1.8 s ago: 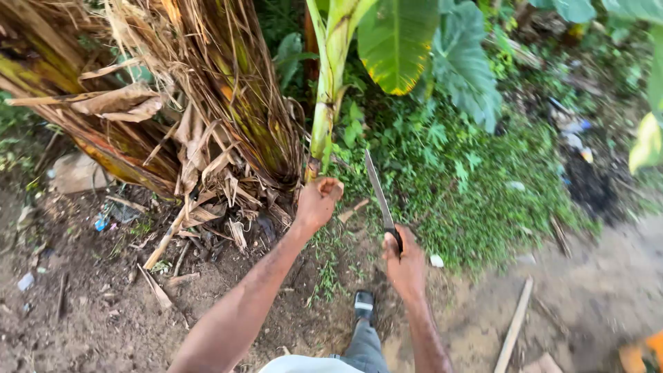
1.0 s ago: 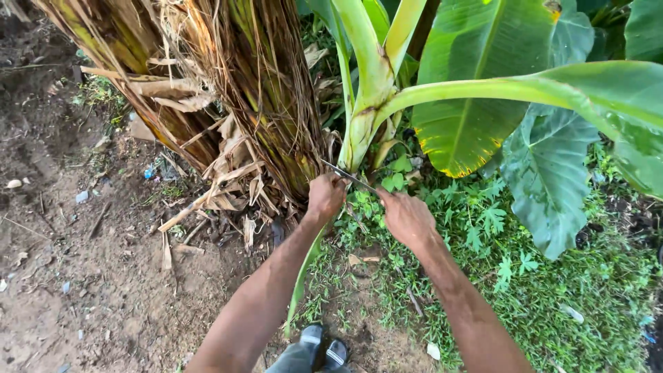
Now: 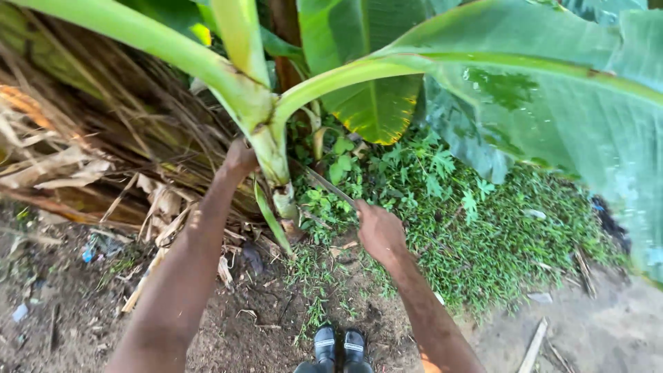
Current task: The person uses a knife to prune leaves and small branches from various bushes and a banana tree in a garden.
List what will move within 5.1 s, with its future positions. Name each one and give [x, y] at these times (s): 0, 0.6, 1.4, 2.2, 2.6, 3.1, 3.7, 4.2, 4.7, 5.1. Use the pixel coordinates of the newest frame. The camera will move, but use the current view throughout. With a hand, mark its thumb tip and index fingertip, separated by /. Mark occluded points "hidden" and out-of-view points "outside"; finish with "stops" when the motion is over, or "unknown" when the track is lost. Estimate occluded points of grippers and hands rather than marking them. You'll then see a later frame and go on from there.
black-handled knife: [334, 190] [312, 170] [313, 171] [372, 207] [407, 213] [459, 240] [622, 311] outside outside outside
narrow pale green leaf strip: [269, 216] [257, 194] hidden [279, 286] [384, 203] [299, 119] hidden hidden hidden hidden
left hand: [251, 134]/[271, 148] [285, 142]/[284, 141] [275, 110]/[287, 115] [283, 241]/[287, 233] [367, 227]/[376, 222] [343, 193]/[338, 169] [492, 292]/[483, 277] outside outside outside
right hand: [368, 218]/[359, 205] [335, 190]/[324, 173] [326, 197]/[320, 178] [387, 233]/[388, 219] [414, 245]/[417, 234] [461, 273]/[463, 263] [627, 329]/[626, 315] outside outside outside

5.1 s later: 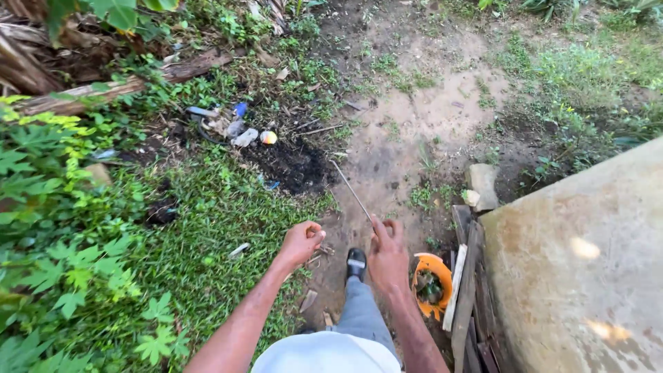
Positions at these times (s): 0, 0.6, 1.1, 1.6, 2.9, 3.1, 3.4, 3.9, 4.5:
black-handled knife: [355, 196] [396, 95] [401, 29] outside outside outside outside outside outside
left hand: [323, 235]/[321, 235] [373, 130]/[367, 133] [378, 66]/[374, 70] [366, 10]/[364, 14] outside outside outside outside outside
right hand: [375, 238]/[374, 218] [413, 119]/[422, 97] [413, 46]/[422, 38] outside outside outside outside outside outside

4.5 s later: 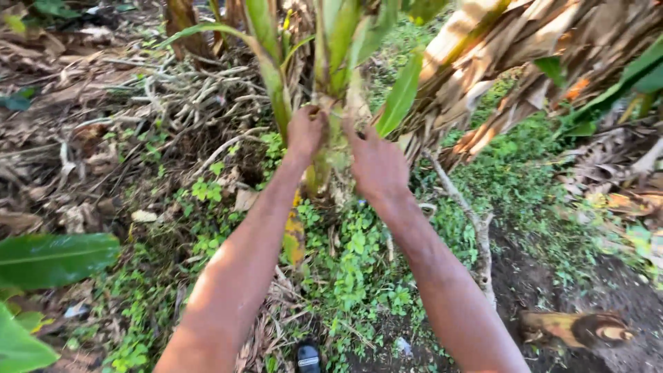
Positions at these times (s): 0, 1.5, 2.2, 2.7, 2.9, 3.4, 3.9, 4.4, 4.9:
black-handled knife: [358, 127] [336, 195] [410, 248] [458, 111] [445, 57] [329, 26] [361, 111] [310, 29] [309, 14]
yellowing banana leaf: [294, 233] [185, 237] [251, 234] [272, 98] [309, 165] [231, 198] [256, 231] [278, 262] [278, 262]
left hand: [325, 112]/[321, 109] [253, 172]/[258, 172] [352, 135]/[309, 122] outside outside [300, 142]/[291, 138] [293, 121]/[294, 107] outside outside
right hand: [362, 153]/[346, 117] [367, 234]/[352, 204] [414, 285]/[420, 261] [458, 178]/[483, 136] [455, 136]/[476, 89] [378, 110]/[375, 62] [378, 181]/[387, 135] [315, 113]/[333, 51] [303, 62]/[320, 25]

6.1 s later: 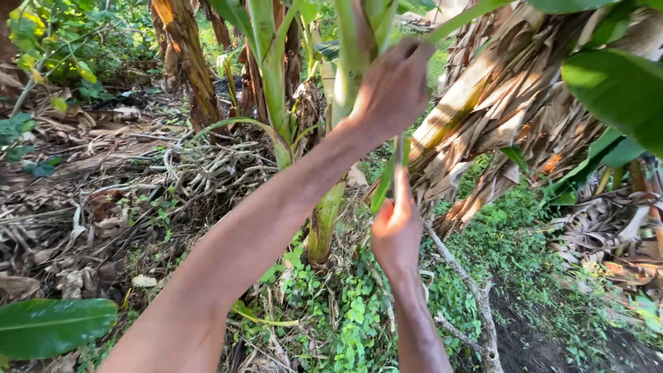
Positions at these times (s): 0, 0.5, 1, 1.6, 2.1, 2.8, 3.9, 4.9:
black-handled knife: [400, 161] [401, 106] [395, 108] [396, 156] [427, 242] [401, 321] [286, 317] [249, 286]
large green banana leaf: [539, 5] [542, 11] [538, 5] [590, 90] [565, 190] [399, 365] stops
left hand: [418, 73]/[430, 52] [462, 26]/[461, 18] [469, 21]/[458, 21] [489, 59]/[485, 63] [436, 178]/[441, 163] [310, 338]/[305, 323] outside [173, 342]/[177, 330]
right hand: [391, 198]/[406, 164] [386, 158]/[408, 109] [370, 124]/[394, 93] [394, 187]/[404, 156] [423, 281]/[435, 257] [416, 361]/[417, 333] [309, 348]/[302, 322] [256, 326]/[263, 294]

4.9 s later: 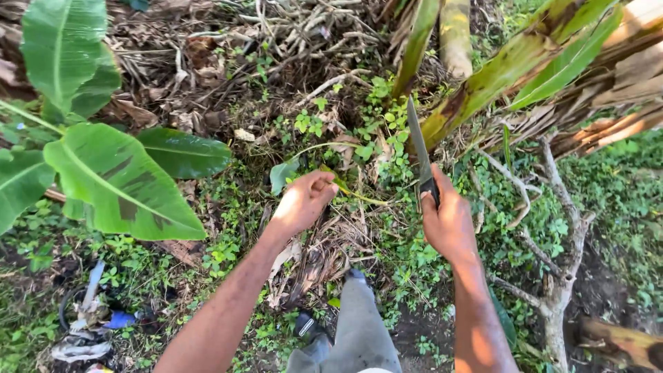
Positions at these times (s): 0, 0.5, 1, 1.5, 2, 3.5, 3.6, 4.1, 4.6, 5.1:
black-handled knife: [421, 153] [444, 48] outside outside outside [412, 134] [413, 145] [415, 200] [410, 244] [481, 339]
left hand: [335, 189]/[332, 180] [390, 52]/[384, 50] unknown
right hand: [426, 193]/[433, 165] [446, 86]/[456, 59] [447, 9]/outside outside [435, 8]/outside [410, 168]/[421, 148] [411, 178]/[423, 158] [409, 239]/[425, 214] [402, 283]/[418, 262] outside/[480, 365]

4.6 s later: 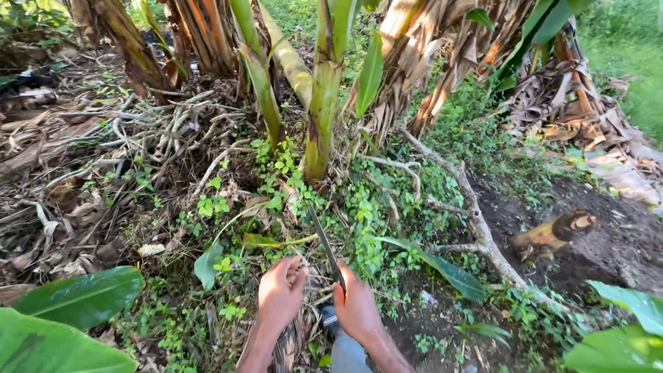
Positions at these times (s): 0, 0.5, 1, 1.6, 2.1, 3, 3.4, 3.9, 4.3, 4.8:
black-handled knife: [327, 249] [414, 287] outside outside outside hidden hidden hidden hidden hidden
left hand: [306, 270]/[299, 259] [373, 309]/[368, 293] outside outside outside outside unknown
right hand: [339, 284]/[342, 259] [419, 335]/[427, 309] outside outside outside unknown

